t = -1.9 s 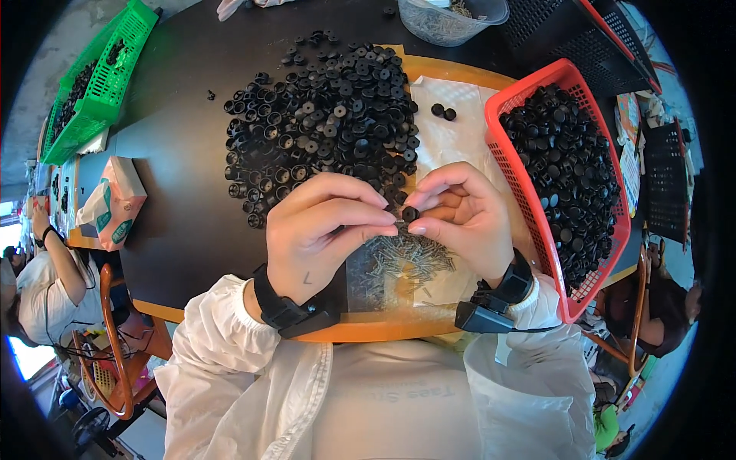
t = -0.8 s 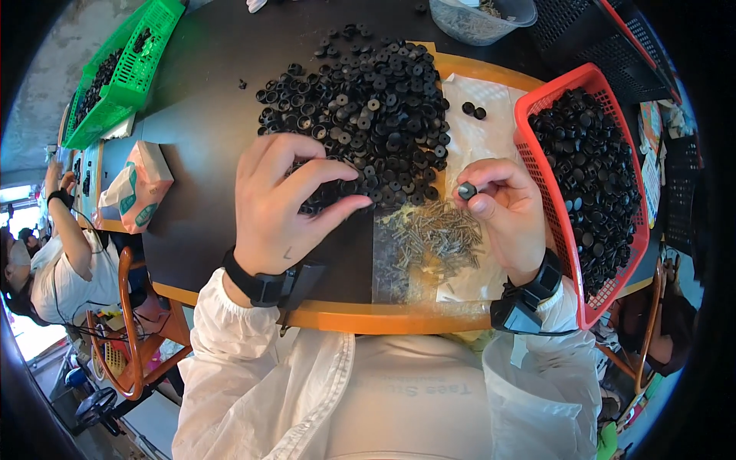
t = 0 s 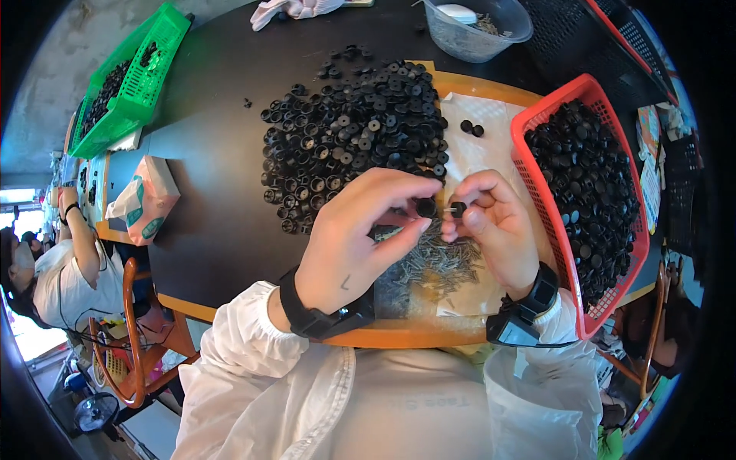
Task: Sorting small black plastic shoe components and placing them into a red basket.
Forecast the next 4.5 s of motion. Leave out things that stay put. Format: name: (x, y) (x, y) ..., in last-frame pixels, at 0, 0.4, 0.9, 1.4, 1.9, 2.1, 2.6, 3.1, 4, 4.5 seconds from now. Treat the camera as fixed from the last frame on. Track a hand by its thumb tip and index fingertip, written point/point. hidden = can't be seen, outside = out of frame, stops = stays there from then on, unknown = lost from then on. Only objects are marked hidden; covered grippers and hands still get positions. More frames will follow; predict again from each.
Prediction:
small black plastic cap: (458, 209) (444, 220) (441, 229) (440, 236) (443, 239) (439, 238) (447, 259) (448, 263) (441, 252) (441, 250)
round black plastic socket: (425, 207) (428, 216) (429, 225) (429, 230) (430, 237) (427, 233) (434, 250) (434, 261) (434, 252) (435, 251)
left hand: (417, 231)/(432, 196) (420, 233)/(428, 184) (426, 241)/(420, 167) (419, 240)/(418, 181) (425, 252)/(417, 184) (425, 249)/(397, 176) (421, 268)/(426, 227) (430, 288)/(431, 233) (420, 266)/(434, 236) (421, 263)/(434, 237)
right hand: (465, 212)/(457, 195) (443, 234)/(448, 209) (435, 245)/(445, 220) (433, 253)/(444, 225) (442, 253)/(441, 228) (440, 255)/(436, 229) (444, 272)/(429, 215) (451, 276)/(430, 214) (438, 256)/(448, 242) (438, 252)/(447, 244)

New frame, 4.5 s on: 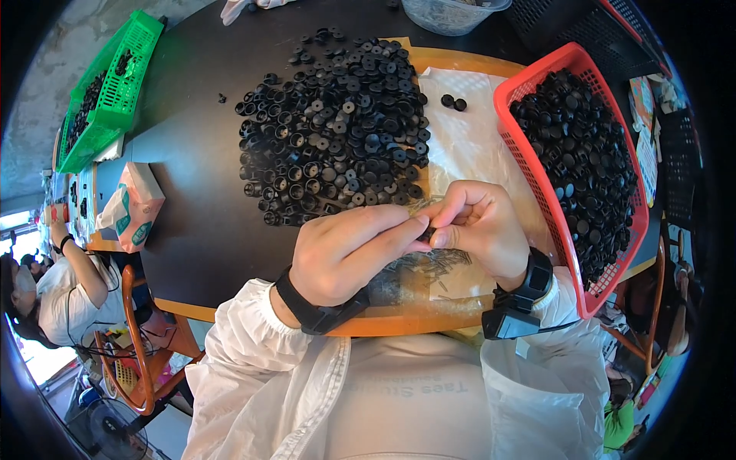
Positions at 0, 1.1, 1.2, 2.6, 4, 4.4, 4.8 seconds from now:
small black plastic cap: (429, 233) (438, 275) (438, 281) hidden hidden hidden hidden
round black plastic socket: (423, 235) (432, 277) (432, 283) hidden hidden hidden hidden
small black plastic cap: hidden hidden hidden hidden (432, 176) (430, 194) (426, 211)
left hand: (409, 249)/(420, 221) (419, 283)/(439, 268) (420, 286)/(439, 273) (499, 106)/(514, 64) (383, 231)/(387, 227) (392, 220)/(394, 210) (400, 222)/(397, 209)
right hand: (427, 235)/(435, 227) (436, 271)/(464, 238) (435, 274)/(462, 240) (445, 187)/(432, 172) (428, 192)/(431, 165) (424, 212)/(429, 182) (417, 232)/(424, 201)

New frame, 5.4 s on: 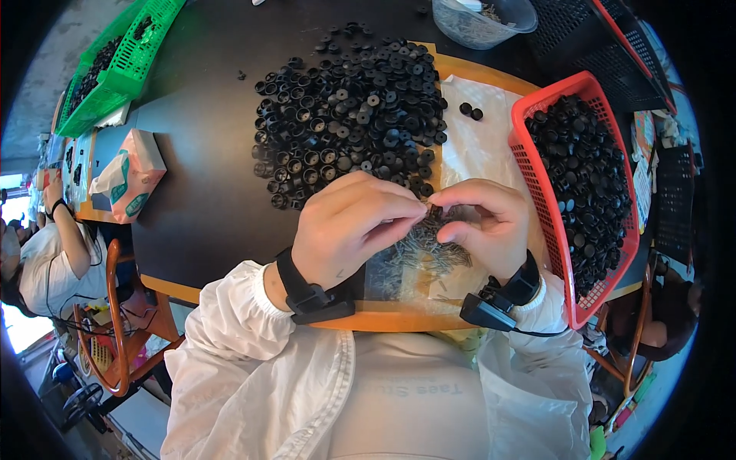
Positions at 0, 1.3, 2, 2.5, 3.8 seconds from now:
small black plastic cap: (436, 213) (433, 204) (416, 211) (415, 218) (424, 222)
round black plastic socket: hidden (388, 203) (398, 210) (402, 219) (412, 224)
left hand: (411, 224)/(415, 210) (383, 211)/(394, 187) (390, 218)/(397, 194) (397, 225)/(403, 201) (410, 237)/(411, 208)
right hand: (431, 236)/(433, 200) (433, 216)/(437, 189) (417, 225)/(421, 201) (417, 230)/(422, 207) (430, 237)/(427, 209)

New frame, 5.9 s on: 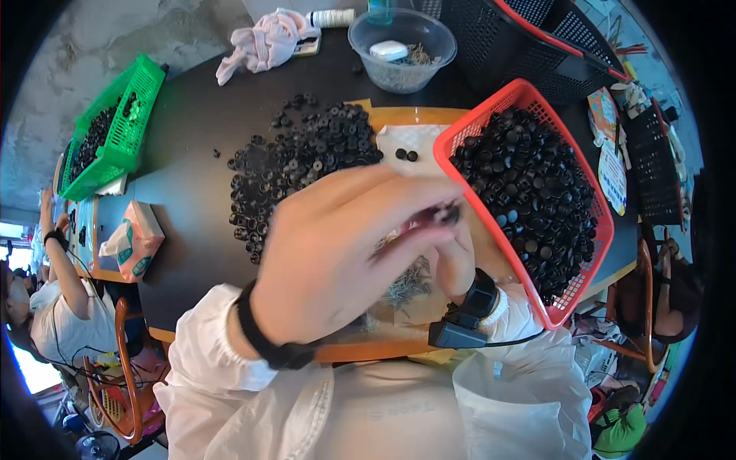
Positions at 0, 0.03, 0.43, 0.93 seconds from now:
small black plastic cap: (451, 214) (478, 195) hidden hidden
round black plastic socket: (443, 216) (468, 197) hidden hidden
left hand: (434, 244)/(452, 195) (450, 223)/(474, 177) (346, 183)/(355, 161) (364, 291)/(360, 274)
right hand: (436, 218)/(393, 212) (440, 211)/(398, 208) (406, 216)/(391, 188) (409, 187)/(395, 165)

